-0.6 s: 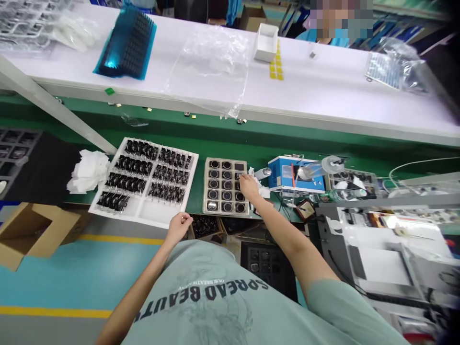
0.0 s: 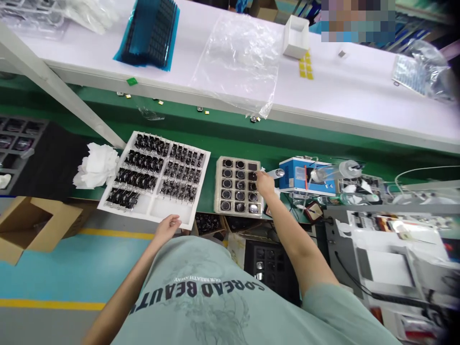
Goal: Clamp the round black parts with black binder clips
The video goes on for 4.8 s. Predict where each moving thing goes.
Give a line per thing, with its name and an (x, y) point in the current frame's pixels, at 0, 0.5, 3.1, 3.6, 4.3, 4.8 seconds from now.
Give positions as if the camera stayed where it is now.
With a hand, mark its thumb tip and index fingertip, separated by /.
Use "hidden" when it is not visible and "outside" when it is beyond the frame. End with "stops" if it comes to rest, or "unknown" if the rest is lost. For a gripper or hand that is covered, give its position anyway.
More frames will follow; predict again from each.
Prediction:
round black part: hidden hidden (240, 233) (248, 226) (245, 208) (267, 233)
round black part: hidden hidden (228, 224) (240, 210) (229, 206) (249, 223)
left hand: (181, 221)/(180, 219) (183, 219)/(182, 217) (237, 230)/(227, 221) (253, 212)/(243, 205) (243, 209)/(233, 202) (260, 235)/(253, 217)

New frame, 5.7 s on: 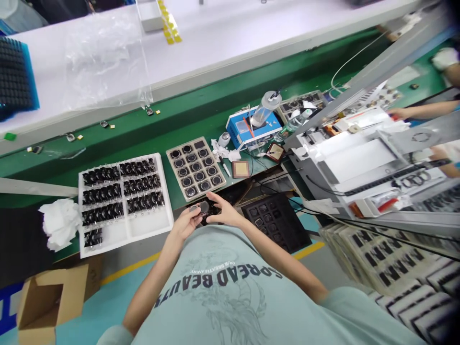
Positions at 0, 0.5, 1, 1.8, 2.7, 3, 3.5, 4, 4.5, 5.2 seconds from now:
round black part: (213, 208) (255, 192) (239, 181) (198, 151) (201, 135) (201, 135) (201, 135) (201, 135) (201, 135) hidden
round black part: (203, 207) (234, 193) (213, 198) (164, 224) (200, 204) (225, 205) (251, 196) (244, 195) (203, 208) (176, 216)
clear plastic compartment tray: hidden hidden hidden hidden (383, 240) (383, 240) (398, 233) outside (289, 215) (196, 174)
left hand: (202, 209)/(200, 206) (236, 185)/(236, 188) (213, 191)/(215, 193) (162, 216)/(166, 216) (203, 197)/(205, 197) (232, 198)/(233, 199) (262, 192)/(261, 192) (253, 190)/(254, 190) (208, 199)/(208, 202) (176, 215)/(177, 210)
right hand: (206, 219)/(206, 195) (250, 196)/(253, 191) (237, 178)/(236, 176) (200, 149)/(197, 149) (234, 198)/(232, 192) (296, 232)/(294, 230) (413, 270)/(405, 274) outside/(443, 298) (258, 229)/(255, 225) (220, 181)/(221, 183)

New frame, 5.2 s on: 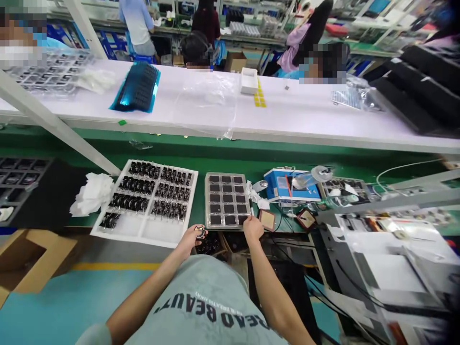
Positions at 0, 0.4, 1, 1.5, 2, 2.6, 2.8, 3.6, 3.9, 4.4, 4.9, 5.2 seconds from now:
round black part: (201, 233) (217, 223) (219, 225) (217, 224) (219, 220) (220, 215) stops
round black part: hidden hidden hidden (118, 219) (159, 223) (236, 229) (243, 227) (241, 233) (232, 228) (231, 241) (241, 253) (235, 256)
round black part: hidden hidden hidden (111, 218) (151, 220) (226, 225) (232, 224) (233, 228) (223, 229) (220, 236) (229, 243) (227, 245)
left hand: (205, 232)/(206, 228) (216, 233)/(218, 218) (173, 241)/(168, 242) (120, 223)/(115, 222) unknown
right hand: (252, 219)/(249, 221) (224, 226)/(218, 218) (222, 227)/(218, 225) (220, 228)/(219, 225) (221, 222)/(218, 216) (238, 225)/(237, 231) (242, 231)/(243, 232) (222, 244)/(225, 256) (220, 251)/(223, 265) (235, 231)/(228, 233) (237, 239)/(234, 238) (243, 234)/(240, 237)

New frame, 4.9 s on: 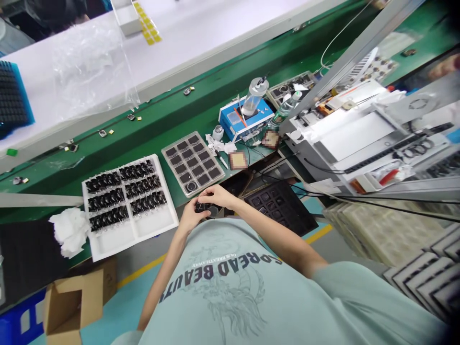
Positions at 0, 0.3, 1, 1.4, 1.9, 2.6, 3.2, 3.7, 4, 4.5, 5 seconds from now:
round black part: (211, 209) (210, 214) (243, 188) (264, 186) (207, 174) (189, 185) (186, 182) stops
round black part: (201, 207) (199, 209) (225, 193) (237, 185) (202, 203) (180, 216) (189, 174) (187, 175) (182, 176) (180, 172) (180, 172)
round black part: hidden hidden hidden hidden hidden hidden hidden (159, 207) (156, 204) (179, 193) (184, 193)
round black part: hidden hidden hidden hidden hidden hidden hidden (153, 209) (154, 210) (160, 203) (172, 198)
left hand: (210, 212)/(205, 198) (208, 214)/(202, 202) (228, 186)/(230, 188) (238, 179)/(236, 179) (199, 195)/(203, 197) (178, 215)/(177, 213) (173, 205)/(169, 201) (164, 205)/(164, 207) (156, 203)/(160, 205) (163, 201)/(165, 197) (180, 193)/(175, 191)
right hand: (198, 201)/(200, 201) (204, 193)/(207, 197) (239, 189)/(242, 185) (262, 187)/(262, 182) (206, 175)/(202, 175) (192, 187)/(187, 188) (184, 178)/(182, 177) (184, 180)/(181, 180) (175, 184)/(177, 184) (179, 186)/(188, 192) (183, 199)/(188, 199)

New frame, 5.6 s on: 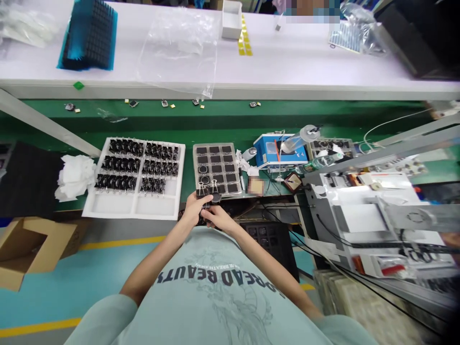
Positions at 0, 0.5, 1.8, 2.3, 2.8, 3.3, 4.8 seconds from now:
round black part: (214, 197) (207, 197) (219, 221) (213, 211) (263, 211) (275, 209) (240, 190)
round black part: (203, 197) (194, 201) (209, 214) (203, 211) (246, 208) (250, 204) (220, 196)
left hand: (213, 197)/(208, 192) (205, 197)/(199, 194) (218, 224)/(219, 206) (210, 212)/(208, 207) (250, 201)/(249, 202) (255, 197)/(253, 199) (233, 191)/(232, 198)

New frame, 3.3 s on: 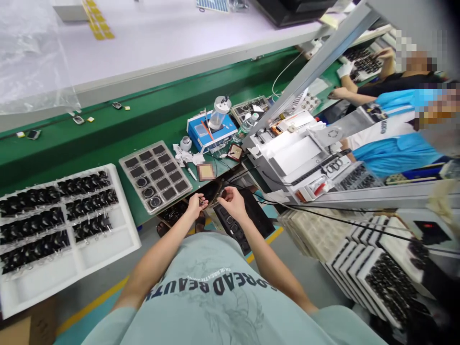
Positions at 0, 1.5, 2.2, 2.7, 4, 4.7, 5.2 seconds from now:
round black part: (224, 195) (137, 221) (134, 185) (136, 187) (120, 192) stops
round black part: (202, 201) (114, 243) (75, 279) (68, 263) (112, 246) (130, 175) (131, 177)
left hand: (204, 192)/(203, 195) (137, 224)/(148, 227) (88, 263)/(96, 260) (80, 248)/(82, 253) (115, 245)/(114, 246) (94, 259)/(96, 254) (95, 258)/(83, 264)
right hand: (219, 198)/(223, 189) (147, 225)/(150, 196) (134, 181)/(141, 180) (135, 186)/(143, 184) (129, 235)/(125, 239) (133, 172)/(131, 171) (135, 177)/(136, 178)

